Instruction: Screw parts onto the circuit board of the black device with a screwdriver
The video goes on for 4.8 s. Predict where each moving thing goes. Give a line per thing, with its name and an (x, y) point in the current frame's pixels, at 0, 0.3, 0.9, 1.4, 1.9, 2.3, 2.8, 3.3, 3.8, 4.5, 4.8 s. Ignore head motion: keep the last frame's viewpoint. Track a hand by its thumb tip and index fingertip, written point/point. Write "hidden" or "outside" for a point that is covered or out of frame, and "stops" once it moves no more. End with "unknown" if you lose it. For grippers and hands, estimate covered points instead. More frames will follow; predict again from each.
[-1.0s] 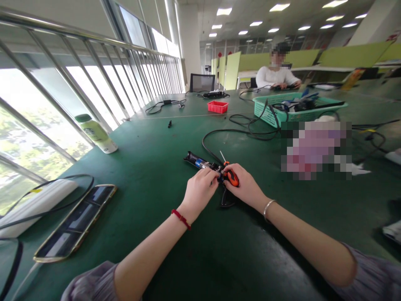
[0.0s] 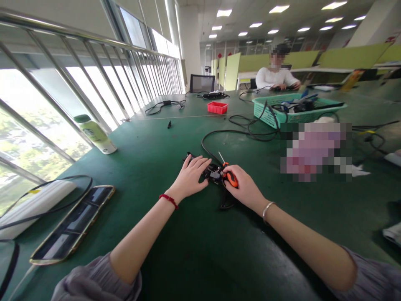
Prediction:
orange and black screwdriver: (227, 170) (240, 163) (244, 182) (241, 183) (239, 184) (241, 185) (240, 184) (240, 186) (238, 189) (237, 194) (235, 197)
left hand: (207, 178)/(212, 160) (209, 180)/(202, 169) (209, 182)/(202, 170) (209, 182)/(202, 171) (210, 182)/(202, 171) (210, 182)/(202, 170) (210, 183)/(202, 170) (210, 183)/(203, 170) stops
right hand: (227, 182)/(223, 175) (238, 174)/(236, 165) (242, 187)/(240, 184) (241, 188)/(239, 185) (238, 189)/(235, 186) (241, 191)/(239, 188) (240, 188)/(237, 185) (245, 190)/(246, 178) (242, 197)/(245, 183) (238, 199)/(238, 194) (236, 204)/(231, 196)

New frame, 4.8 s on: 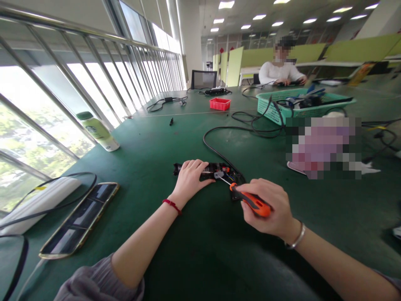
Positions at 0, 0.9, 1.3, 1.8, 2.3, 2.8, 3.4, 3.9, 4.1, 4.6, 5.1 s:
orange and black screwdriver: (242, 195) (252, 190) (250, 183) (249, 182) (248, 185) (248, 187) (249, 196) (245, 189) (244, 189) (242, 186) (242, 185)
right hand: (243, 202)/(238, 194) (256, 192)/(251, 195) (254, 190)/(255, 177) (254, 190)/(257, 177) (249, 189)/(252, 181) (248, 190)/(250, 182) (250, 196)/(246, 199) (247, 195)/(242, 194) (248, 195)/(243, 194) (247, 194)/(251, 178) (247, 193)/(250, 180)

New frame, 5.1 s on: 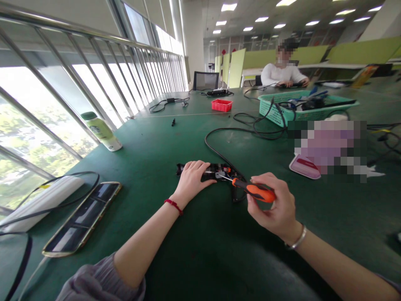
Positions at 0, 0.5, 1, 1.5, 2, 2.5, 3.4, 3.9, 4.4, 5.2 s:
orange and black screwdriver: (244, 186) (247, 189) (246, 190) (247, 188) (245, 193) (245, 193) (245, 192) (246, 192) (254, 191) (255, 190)
right hand: (249, 194)/(253, 182) (247, 192)/(251, 181) (246, 193)/(249, 181) (247, 193)/(255, 175) (242, 195)/(247, 178) (245, 195)/(248, 179) (241, 195)/(247, 179) (241, 195)/(243, 190) (254, 190)/(254, 198) (254, 189)/(255, 196)

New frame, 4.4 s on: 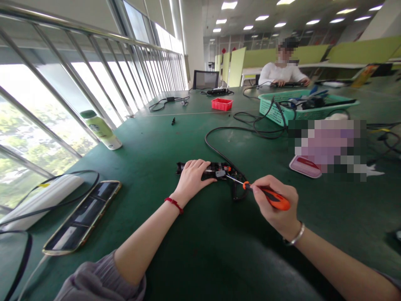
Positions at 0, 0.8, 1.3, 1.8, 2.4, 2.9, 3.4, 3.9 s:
right hand: (256, 188)/(256, 196) (255, 187)/(256, 194) (248, 189)/(252, 178) (249, 186)/(255, 175) (248, 186)/(251, 184) (248, 185)/(252, 179) stops

